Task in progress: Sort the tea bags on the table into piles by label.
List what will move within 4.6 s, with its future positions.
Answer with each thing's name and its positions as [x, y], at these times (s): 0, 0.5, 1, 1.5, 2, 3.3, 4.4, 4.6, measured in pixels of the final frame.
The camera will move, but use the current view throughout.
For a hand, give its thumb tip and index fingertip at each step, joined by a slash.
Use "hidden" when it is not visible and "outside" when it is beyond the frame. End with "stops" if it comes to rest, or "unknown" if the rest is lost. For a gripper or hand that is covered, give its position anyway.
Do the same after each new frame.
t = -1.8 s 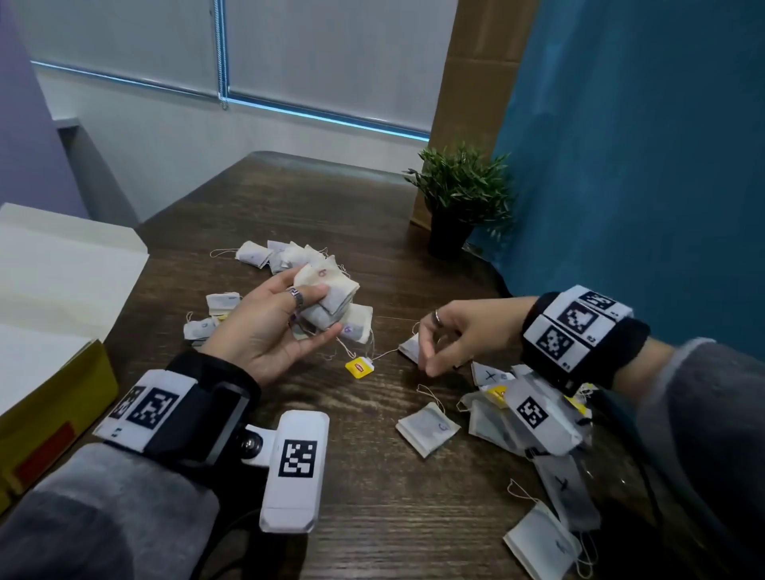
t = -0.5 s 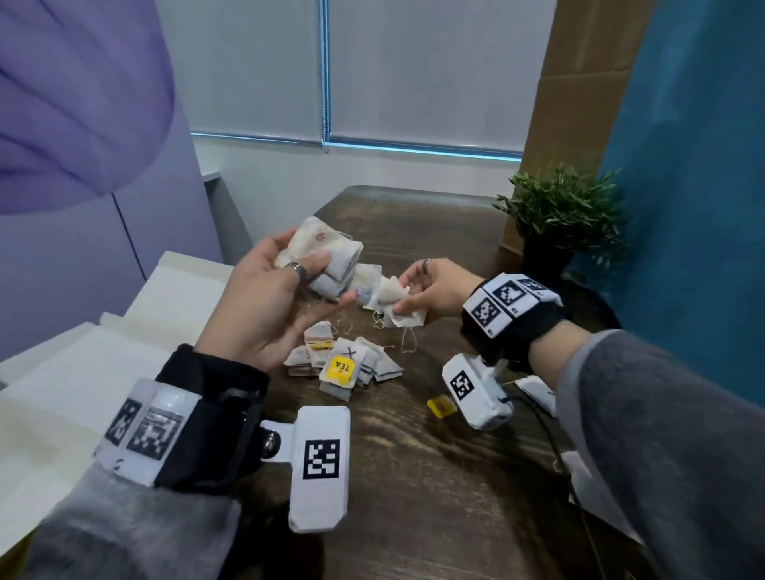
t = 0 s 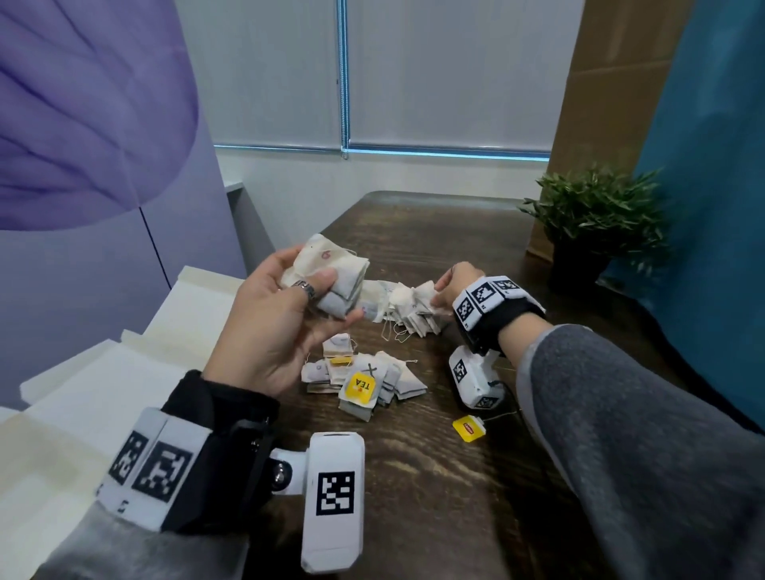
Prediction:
bunch of white tea bags with red mark: [329, 275] [453, 250] [464, 307] [445, 316] stops
tea bag with dangling Lipton tag: [579, 417] [579, 417] [579, 417] [595, 427] [725, 394] [599, 410] [618, 471] [601, 461]
bunch of blue-marked tea bags: hidden hidden hidden hidden hidden [553, 381] [527, 410] [514, 407]
left hand: [333, 273]/[328, 249] [445, 253]/[455, 231] [461, 310]/[460, 297] [479, 284]/[445, 244] [605, 403]/[600, 381] [582, 384]/[600, 388] [546, 417]/[562, 405] [531, 413]/[543, 381]
right hand: [430, 304]/[436, 299] [495, 308]/[502, 302] [568, 396]/[563, 379] [572, 414]/[576, 402] [698, 371]/[688, 381] [581, 348]/[572, 354] [581, 371]/[573, 375] [612, 457]/[598, 424]

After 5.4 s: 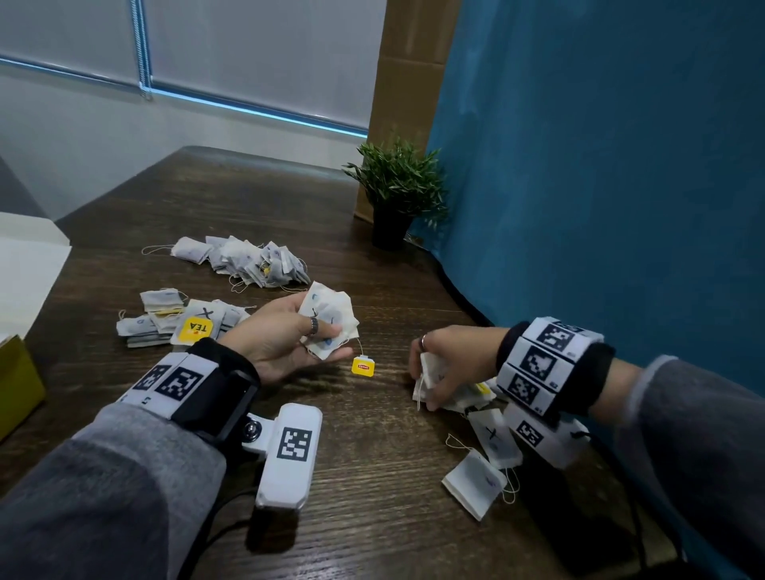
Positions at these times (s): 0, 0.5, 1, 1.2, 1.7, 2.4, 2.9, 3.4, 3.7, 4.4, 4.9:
bunch of blue-marked tea bags: [327, 319] [345, 324] [340, 326] [326, 319] [303, 302] [310, 306] stops
tea bag with blue heart and yellow tag: hidden [389, 380] [391, 379] [382, 378] [389, 395] stops
tea bag with pink mark: [432, 370] [408, 293] [450, 347] [407, 356] [419, 370] [462, 340] [463, 322] [431, 306] [468, 326] [482, 347] [429, 282]
white tea bag with blue mark: hidden hidden hidden hidden hidden hidden [434, 350] [392, 358] stops
small tea bag with yellow tag: hidden hidden hidden hidden hidden hidden hidden hidden hidden [503, 379] [398, 321]
left hand: [339, 335]/[352, 305] [374, 320]/[376, 301] [350, 340]/[361, 315] [335, 330]/[345, 308] [314, 311]/[320, 292] [319, 315]/[328, 300] stops
right hand: [427, 405]/[414, 375] [371, 310]/[388, 306] [428, 373]/[423, 353] [389, 386]/[387, 358] [418, 407]/[381, 377] [441, 337]/[436, 343] [446, 348]/[448, 335] [404, 323]/[406, 312] [460, 337]/[448, 322] [470, 368]/[472, 352] [401, 292]/[405, 291]

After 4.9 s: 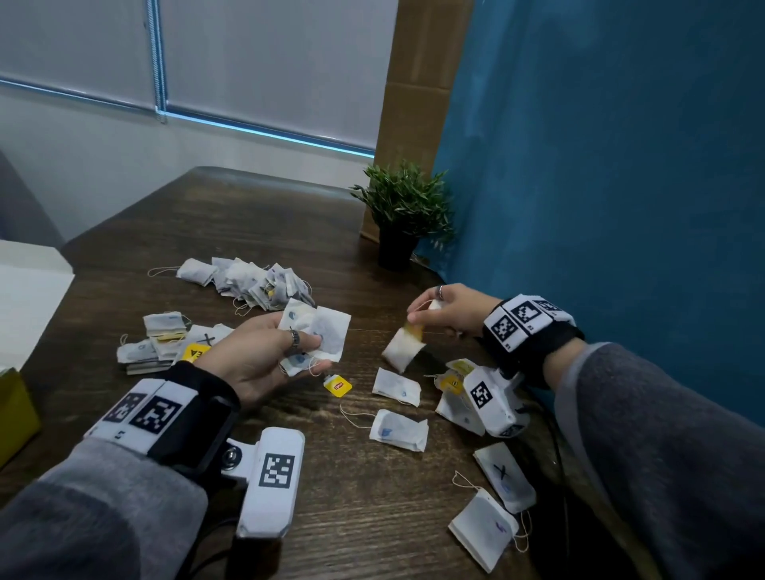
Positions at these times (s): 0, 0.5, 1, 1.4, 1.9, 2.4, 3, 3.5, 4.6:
tea bag with pink mark: [435, 307] [451, 315] [466, 323] [478, 329] hidden hidden hidden hidden hidden
small tea bag with yellow tag: hidden hidden hidden [466, 370] [460, 360] [364, 333] [370, 357] stops
tea bag with X and yellow tag: hidden hidden hidden [450, 380] [450, 380] [400, 364] [405, 370] [426, 357] [426, 357]
right hand: [406, 317]/[410, 315] [416, 364]/[396, 349] [413, 323]/[418, 325] [469, 325]/[465, 325] [471, 361]/[466, 351] [381, 324]/[371, 318] [421, 390]/[424, 367] [447, 392]/[445, 367] [482, 452]/[471, 429]

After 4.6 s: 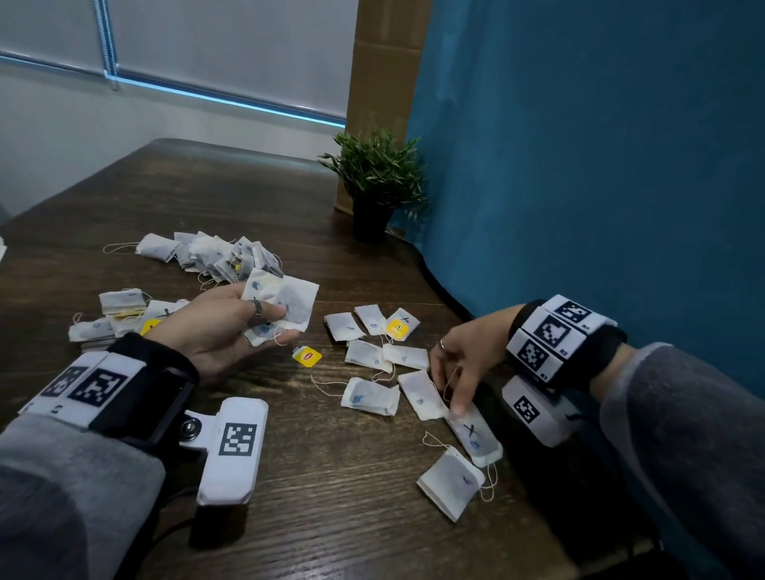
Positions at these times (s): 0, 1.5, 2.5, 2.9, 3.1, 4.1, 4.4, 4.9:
bunch of blue-marked tea bags: [280, 304] [275, 300] [271, 294] [263, 293] [266, 293] [297, 324] [298, 312] [282, 313]
tea bag with blue heart and yellow tag: [371, 397] [371, 397] [364, 367] hidden hidden hidden hidden hidden
tea bag with black X: [475, 435] [453, 388] stops
tea bag with purple mark: [451, 482] [454, 488] [371, 358] [353, 295] [367, 316] [321, 271] [331, 274] [379, 335]
pair of tea bags with heart and yellow tag: hidden hidden hidden [344, 333] [351, 349] [319, 363] [318, 359] [328, 384]
left hand: [285, 312]/[297, 299] [281, 313]/[293, 292] [276, 300]/[285, 287] [267, 298]/[276, 281] [270, 299]/[281, 285] [286, 261]/[331, 287] [308, 331]/[319, 296] [291, 330]/[306, 292]
right hand: [452, 413]/[442, 393] [455, 495]/[412, 463] [364, 370]/[360, 350] [339, 307]/[344, 297] [353, 328]/[356, 320] [305, 266]/[309, 255] [316, 269]/[318, 259] [358, 343]/[361, 328]

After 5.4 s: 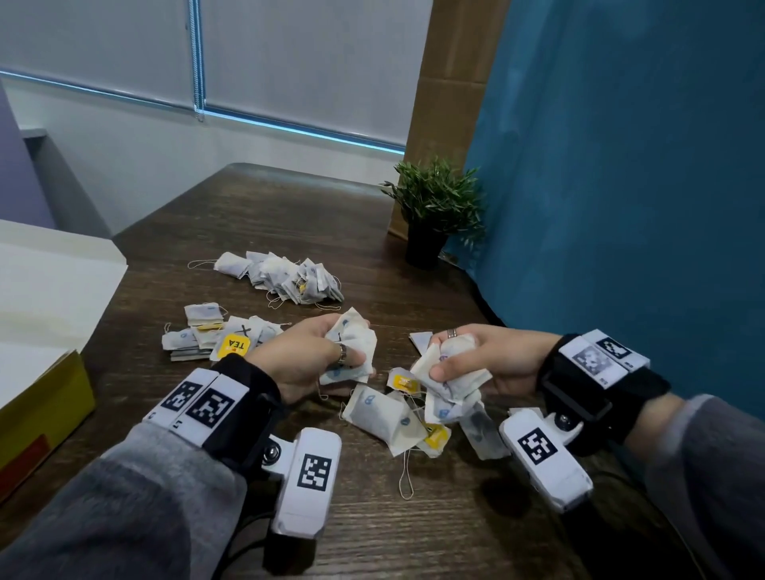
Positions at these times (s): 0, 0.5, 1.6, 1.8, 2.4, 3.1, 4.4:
bunch of blue-marked tea bags: [349, 347] [350, 354] [316, 318] [316, 317] [331, 309] [331, 309] [293, 251]
tea bag with purple mark: [451, 373] [414, 377] [372, 319] [366, 318] [418, 282] [382, 266] [378, 276]
left hand: [363, 361]/[377, 332] [361, 398]/[378, 353] [337, 320]/[352, 305] [338, 312]/[354, 303] [333, 316]/[344, 291] [343, 317]/[345, 286] [321, 279]/[312, 271]
right hand: [433, 381]/[430, 370] [397, 388]/[402, 373] [359, 314]/[350, 304] [353, 311]/[341, 301] [393, 278]/[384, 267] [365, 259]/[372, 251] [375, 275]/[386, 264]

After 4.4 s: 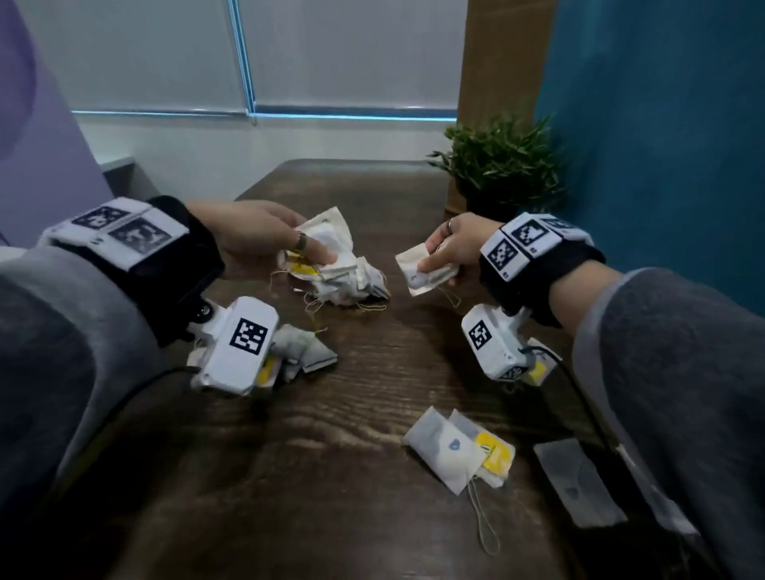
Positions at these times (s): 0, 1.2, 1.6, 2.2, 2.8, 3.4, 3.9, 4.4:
bunch of blue-marked tea bags: [320, 248] [279, 326] stops
tea bag with purple mark: [424, 268] [416, 290] [416, 290] [416, 290] [416, 290] hidden hidden hidden
tea bag with X and yellow tag: [537, 368] [537, 368] [537, 368] [515, 354] [537, 316] [525, 260] [502, 252] [467, 266]
pair of tea bags with heart and yellow tag: [459, 448] [459, 448] [459, 448] [465, 403] [468, 402] [447, 277] [430, 279] [418, 278]
right hand: [420, 267]/[432, 253] [446, 262]/[455, 269] [478, 333]/[472, 316] [504, 354]/[506, 332] [523, 311]/[529, 293] [527, 258]/[528, 251] [502, 253]/[506, 238] [465, 268]/[478, 249]

